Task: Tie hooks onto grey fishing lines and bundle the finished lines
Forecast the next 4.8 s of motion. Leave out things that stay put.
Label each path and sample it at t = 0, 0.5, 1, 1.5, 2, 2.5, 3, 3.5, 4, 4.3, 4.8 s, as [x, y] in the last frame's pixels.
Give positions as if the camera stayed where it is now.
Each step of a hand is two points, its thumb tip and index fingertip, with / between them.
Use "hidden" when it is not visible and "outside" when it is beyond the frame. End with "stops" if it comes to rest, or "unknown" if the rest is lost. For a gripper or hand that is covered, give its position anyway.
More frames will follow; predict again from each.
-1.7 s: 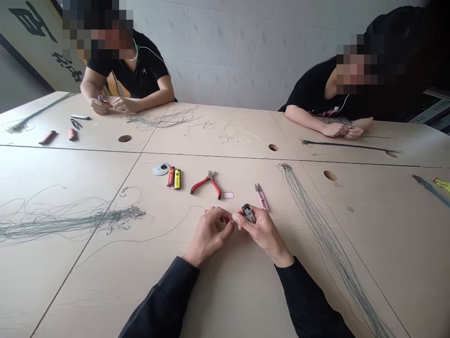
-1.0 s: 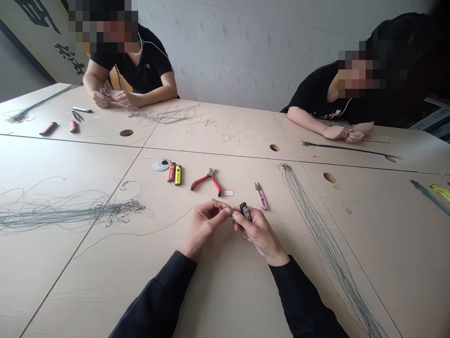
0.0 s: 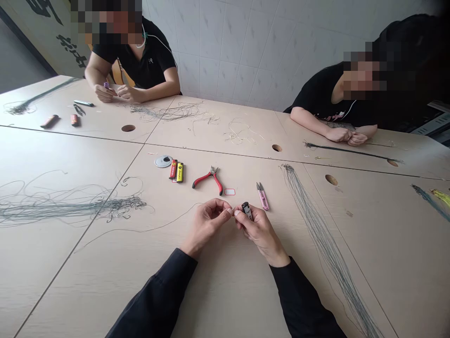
left hand: [233, 208]/[230, 211] [234, 207]/[231, 212] [235, 208]/[232, 212] [236, 208]/[232, 212] [235, 208]/[232, 213] [236, 207]/[233, 212] [229, 203]/[227, 204] [220, 204]/[218, 205] [220, 203]/[218, 207] [223, 205]/[220, 206] [233, 206]/[230, 210]

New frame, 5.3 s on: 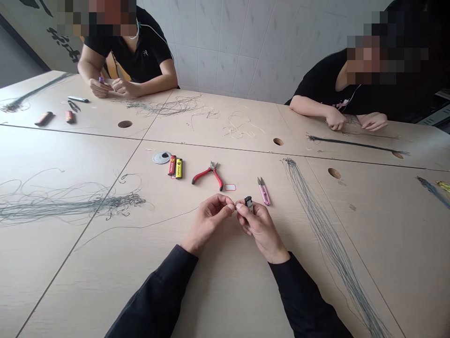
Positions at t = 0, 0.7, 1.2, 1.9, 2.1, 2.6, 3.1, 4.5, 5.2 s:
left hand: [237, 204]/[233, 208] [235, 204]/[232, 209] [233, 211]/[233, 213] stops
right hand: [238, 203]/[236, 211] [239, 203]/[236, 210] [236, 208]/[240, 217] [236, 211]/[241, 217] [239, 208]/[242, 215] [238, 211]/[241, 216] [238, 205]/[241, 212] [238, 207]/[241, 217] [251, 198]/[245, 199]

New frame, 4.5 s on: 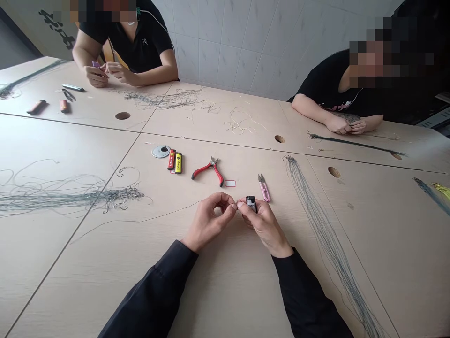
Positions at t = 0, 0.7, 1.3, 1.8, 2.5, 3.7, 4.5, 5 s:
black and white lighter: [252, 205] [252, 204] [245, 209] [242, 209] [251, 207] [255, 204] [269, 199] hidden
grey fishing line with hook: [155, 217] [155, 217] [155, 218] [154, 218] [153, 219] [154, 219] [159, 217] [240, 198]
left hand: [235, 205]/[233, 208] [232, 206]/[231, 208] [231, 207]/[232, 209] [232, 210]/[234, 211] [232, 210]/[234, 213] [234, 208]/[235, 211] [234, 203]/[234, 201] [212, 189]/[218, 200]
right hand: [238, 203]/[241, 213] [252, 194]/[245, 196] [246, 195]/[248, 219] [243, 198]/[250, 220] [249, 198]/[254, 219] [257, 192]/[246, 203] [256, 196]/[255, 204] unknown

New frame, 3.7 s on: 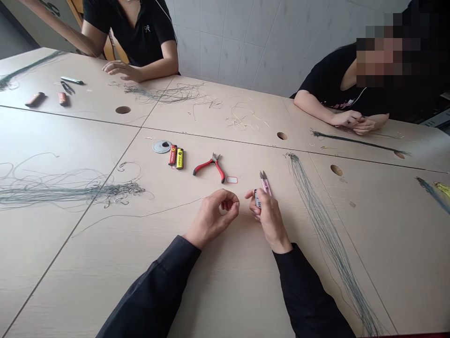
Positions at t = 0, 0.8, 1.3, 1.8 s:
black and white lighter: [257, 200] [271, 195] hidden hidden
grey fishing line with hook: [155, 214] [161, 212] [243, 194] [303, 209]
left hand: [236, 205]/[237, 207] [236, 199]/[236, 197] [214, 185]/[221, 195] [218, 183]/[216, 193]
right hand: [259, 188]/[247, 199] [258, 193]/[257, 200] unknown

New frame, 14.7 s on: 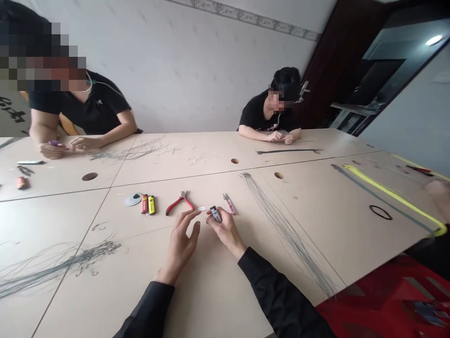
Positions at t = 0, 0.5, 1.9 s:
grey fishing line with hook: [151, 232] [146, 230] [133, 303]
left hand: [199, 223]/[203, 212] [202, 225]/[205, 224] [208, 223]/[205, 229]

